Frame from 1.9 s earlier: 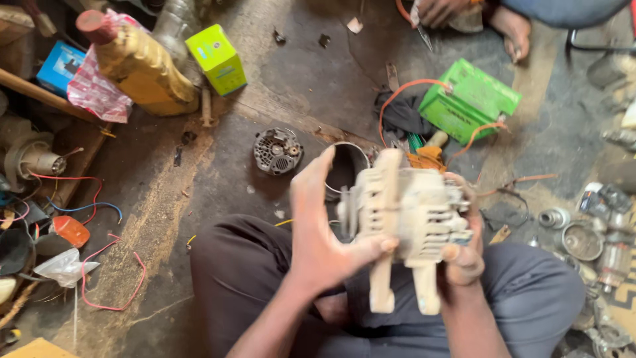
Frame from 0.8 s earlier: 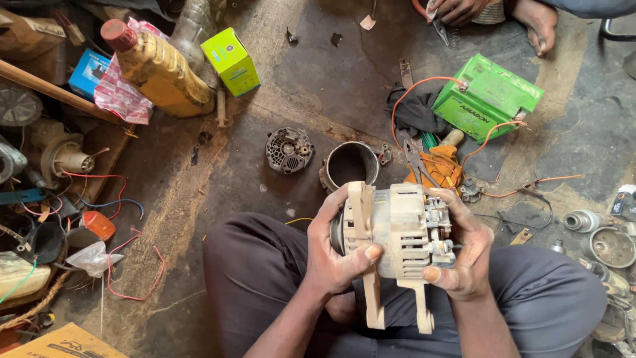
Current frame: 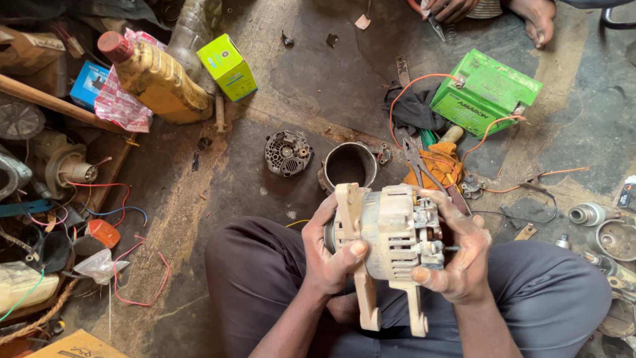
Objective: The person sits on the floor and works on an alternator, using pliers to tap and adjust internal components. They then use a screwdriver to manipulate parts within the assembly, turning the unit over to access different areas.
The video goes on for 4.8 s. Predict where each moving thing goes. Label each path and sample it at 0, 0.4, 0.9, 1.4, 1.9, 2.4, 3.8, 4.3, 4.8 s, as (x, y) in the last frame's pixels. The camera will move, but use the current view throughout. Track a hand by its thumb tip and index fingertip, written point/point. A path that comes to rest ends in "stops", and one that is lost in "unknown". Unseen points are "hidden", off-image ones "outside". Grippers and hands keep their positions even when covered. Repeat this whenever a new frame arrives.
silver alternator: (386, 236) (384, 235) (413, 226) (354, 165) (348, 160) (352, 150) (361, 189) (358, 183) (365, 181)
left hand: (359, 244)/(354, 189) (359, 244)/(354, 190) (325, 232)/(348, 166) (303, 177)/(321, 146) (308, 165)/(319, 145) (345, 203)/(311, 159) (355, 176)/(341, 165) (344, 164)/(342, 166) (346, 163)/(346, 162)
right hand: (413, 274)/(420, 193) (409, 269)/(417, 192) (454, 251)/(466, 183) (341, 182)/(359, 125) (318, 179)/(334, 119) (395, 156)/(397, 104) unknown

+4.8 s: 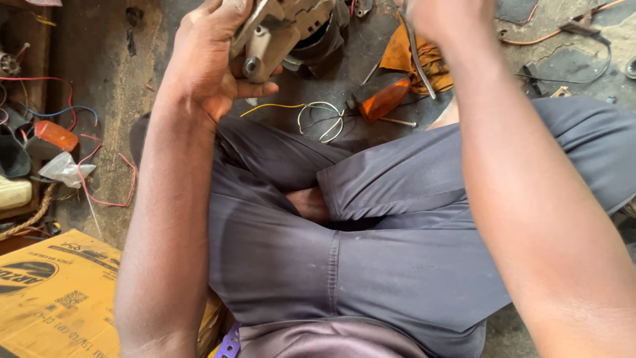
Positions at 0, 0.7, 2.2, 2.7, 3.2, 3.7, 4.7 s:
silver alternator: (288, 28) (276, 12) outside outside outside outside outside
metal pliers: (415, 50) (401, 4) (339, 77) (357, 69) (364, 107) (357, 79) (374, 79)
left hand: outside/(259, 2) outside (271, 17)/outside (277, 21)/outside (273, 23)/(274, 1) (279, 22)/outside (298, 41)/outside
right hand: (396, 3)/outside (423, 48)/(432, 2) (319, 130)/(315, 76) (326, 128)/(325, 75) (327, 149)/(336, 108) (328, 132)/(331, 86) (346, 110)/(356, 85)

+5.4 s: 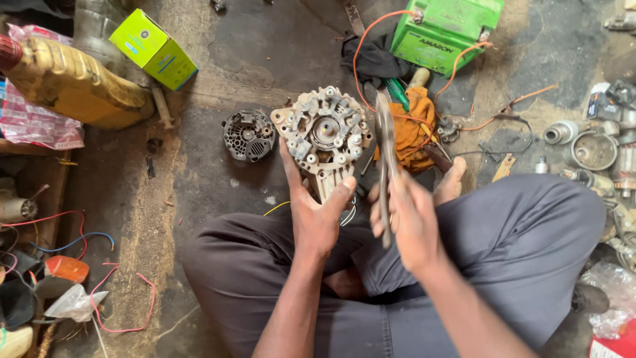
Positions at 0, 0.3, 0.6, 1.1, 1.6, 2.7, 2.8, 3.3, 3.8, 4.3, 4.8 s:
metal pliers: (386, 159) (392, 178) (387, 183) (397, 177) (406, 177) (390, 192) (404, 194) (413, 184) (372, 183) (425, 161) (441, 105)
left hand: (349, 184)/(281, 141) (343, 184)/(286, 138) (344, 183)/(288, 138) (347, 188)/(289, 148) (347, 189)/(293, 152) (337, 217)/(292, 142) (335, 219)/(290, 142) (337, 220)/(293, 146) (338, 214)/(291, 146) (349, 210)/(291, 148) (319, 185)/(296, 146)
right hand: (392, 182)/(376, 177) (401, 215)/(379, 186) (400, 214)/(377, 188) (403, 213)/(380, 188) (400, 212)/(379, 190) (407, 243)/(396, 217) (413, 241)/(397, 211) (420, 223)/(415, 208) (395, 201)/(390, 198) (450, 184)/(429, 167) (474, 127)/(436, 136)

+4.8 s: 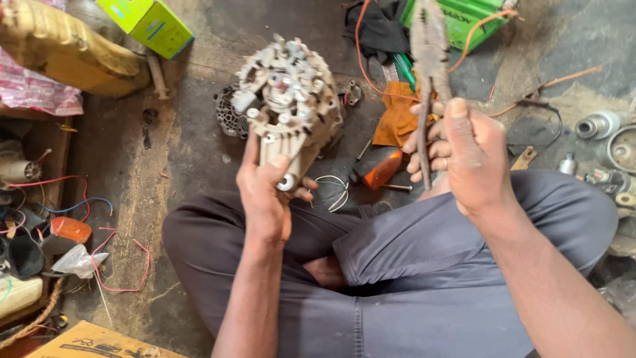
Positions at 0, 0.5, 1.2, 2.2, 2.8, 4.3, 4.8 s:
silver alternator: (288, 99) (294, 99) (302, 116) (289, 133) (253, 121) (291, 117) (290, 114)
metal pliers: (430, 80) (414, 71) (387, 154) stops
left hand: (281, 159)/(267, 117) (289, 164)/(265, 117) (283, 159)/(269, 115) (282, 175)/(241, 149) (279, 178)/(216, 131) (304, 177)/(243, 120) (306, 177)/(243, 118)
right hand: (456, 106)/(419, 115) (420, 96)/(424, 106) (438, 164)/(453, 111) (406, 194)/(398, 156) (389, 142)/(362, 109) (360, 137)/(342, 124) (348, 141)/(345, 134)

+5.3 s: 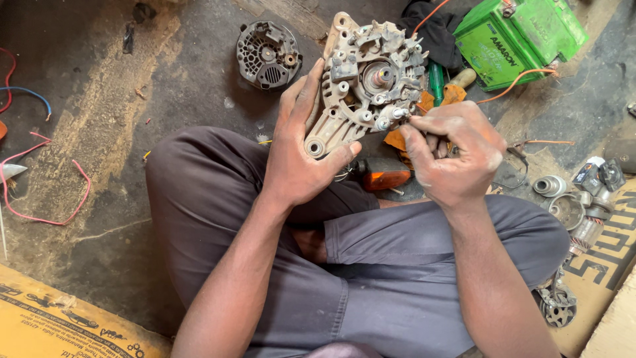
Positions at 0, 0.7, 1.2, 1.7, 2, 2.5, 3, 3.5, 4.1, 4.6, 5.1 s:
silver alternator: (372, 80) (369, 80) (362, 81) (356, 74) (350, 71) (339, 68) (338, 71) (345, 69) (341, 70) (343, 74) (345, 69)
long steel bolt: (396, 191) (396, 191) (396, 191) (396, 191) (394, 186) (387, 173) (374, 149) (314, 94) (307, 100) (307, 100) hidden
left hand: (354, 149)/(316, 63) (350, 149)/(315, 63) (347, 147)/(308, 62) (342, 142)/(299, 58) (336, 139)/(293, 57) (328, 139)/(281, 56) (332, 139)/(280, 58) (340, 144)/(291, 56) (339, 148)/(295, 65) stops
right hand: (407, 124)/(419, 120) (410, 129)/(418, 121) (403, 129)/(413, 119) (380, 164)/(405, 133) (378, 177)/(364, 139) (383, 168)/(383, 165) (392, 155)/(399, 135) (341, 117)/(326, 96) (330, 115)/(315, 94) (333, 125)/(319, 101) (329, 123)/(326, 107)

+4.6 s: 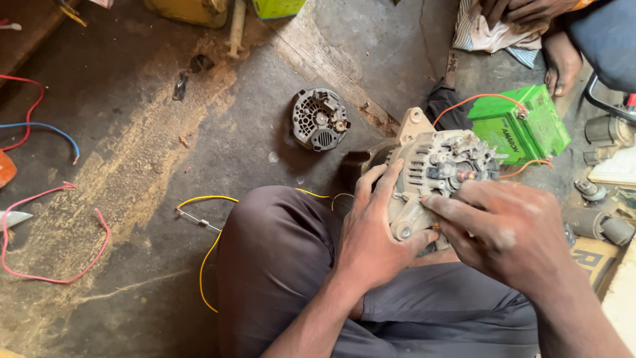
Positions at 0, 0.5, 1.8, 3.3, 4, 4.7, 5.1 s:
long steel bolt: hidden hidden hidden (539, 138) (453, 125) (439, 133) (441, 133)
left hand: (431, 239)/(393, 159) (428, 236)/(393, 159) (427, 233)/(405, 164) (425, 220)/(398, 162) (432, 222)/(392, 158) (440, 229)/(393, 160) (439, 230)/(394, 160)
right hand: (437, 221)/(431, 201) (433, 219)/(432, 205) (472, 210)/(475, 200) (575, 140)/(587, 123) (467, 128)/(468, 114) (449, 138)/(450, 122) (454, 136)/(463, 122)

